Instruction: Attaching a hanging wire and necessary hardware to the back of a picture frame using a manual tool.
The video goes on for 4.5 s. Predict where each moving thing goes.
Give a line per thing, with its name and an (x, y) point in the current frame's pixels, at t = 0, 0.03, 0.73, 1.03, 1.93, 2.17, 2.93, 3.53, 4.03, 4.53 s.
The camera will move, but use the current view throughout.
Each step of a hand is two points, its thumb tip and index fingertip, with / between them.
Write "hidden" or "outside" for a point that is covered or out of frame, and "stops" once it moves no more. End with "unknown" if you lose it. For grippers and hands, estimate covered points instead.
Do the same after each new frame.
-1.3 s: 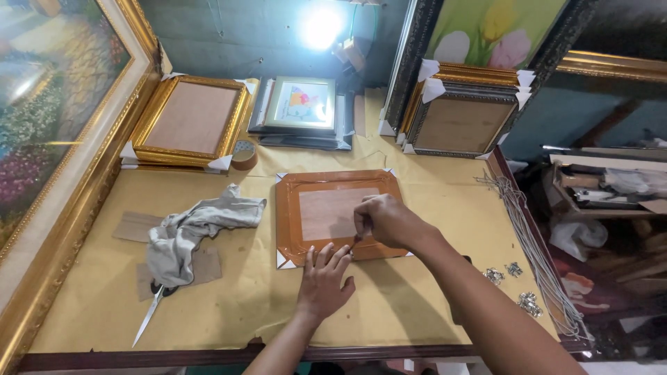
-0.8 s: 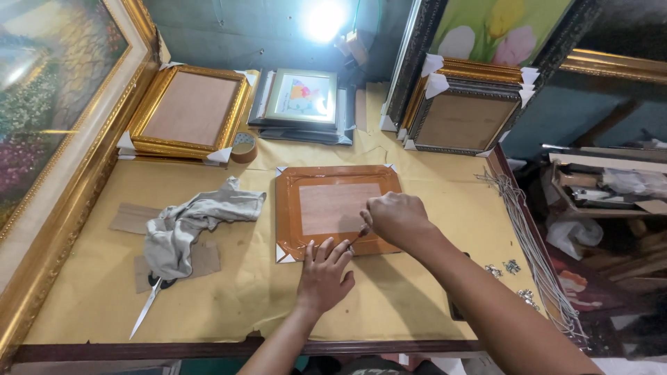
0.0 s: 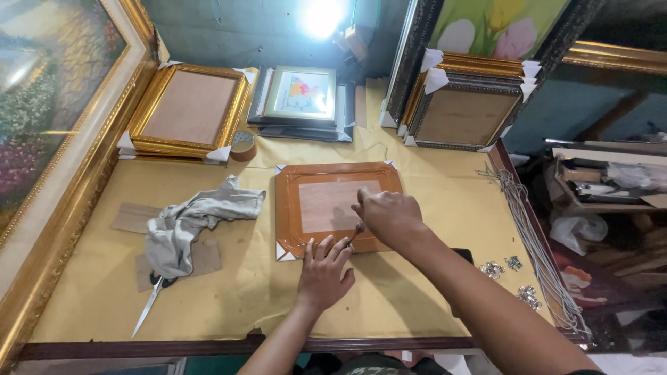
left hand: (349, 269)/(350, 250) (349, 269)/(350, 250) (348, 270)/(349, 249) (347, 271)/(349, 250) (348, 269)/(350, 250) (348, 270)/(350, 250) (346, 272)/(350, 249) (344, 264)/(344, 253) (343, 242)/(342, 232) (346, 242)/(344, 229)
right hand: (355, 207)/(369, 206) (356, 208)/(368, 205) (350, 221)/(367, 220) (370, 223)/(362, 227) (371, 225)/(363, 232) (351, 231)/(354, 201) (363, 237)/(359, 196) (358, 228)/(354, 229) (364, 223)/(368, 213) (374, 218)/(373, 224)

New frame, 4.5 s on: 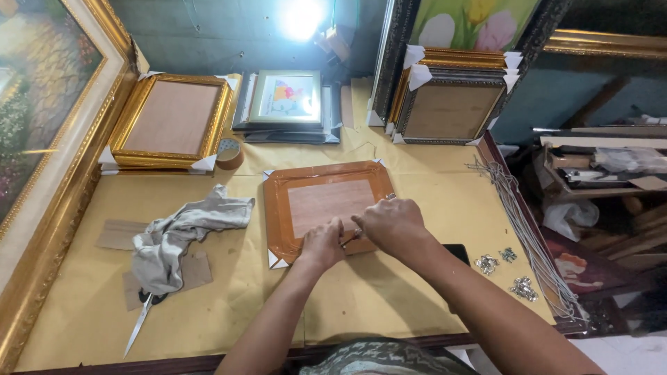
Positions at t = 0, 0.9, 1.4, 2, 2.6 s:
screwdriver with red and gray handle: (357, 233) (386, 272) hidden hidden (423, 257)
small metal hanger: (342, 245) (352, 242) (393, 245) (430, 258) (541, 276)
left hand: (342, 248)/(339, 234) (357, 248)/(352, 241) (390, 247)/(386, 251) (424, 261)/(421, 257) (513, 275)/(507, 273)
right hand: (367, 224)/(367, 229) (400, 277)/(403, 267) (393, 249)/(385, 244) (434, 267)/(432, 269) (538, 275)/(536, 270)

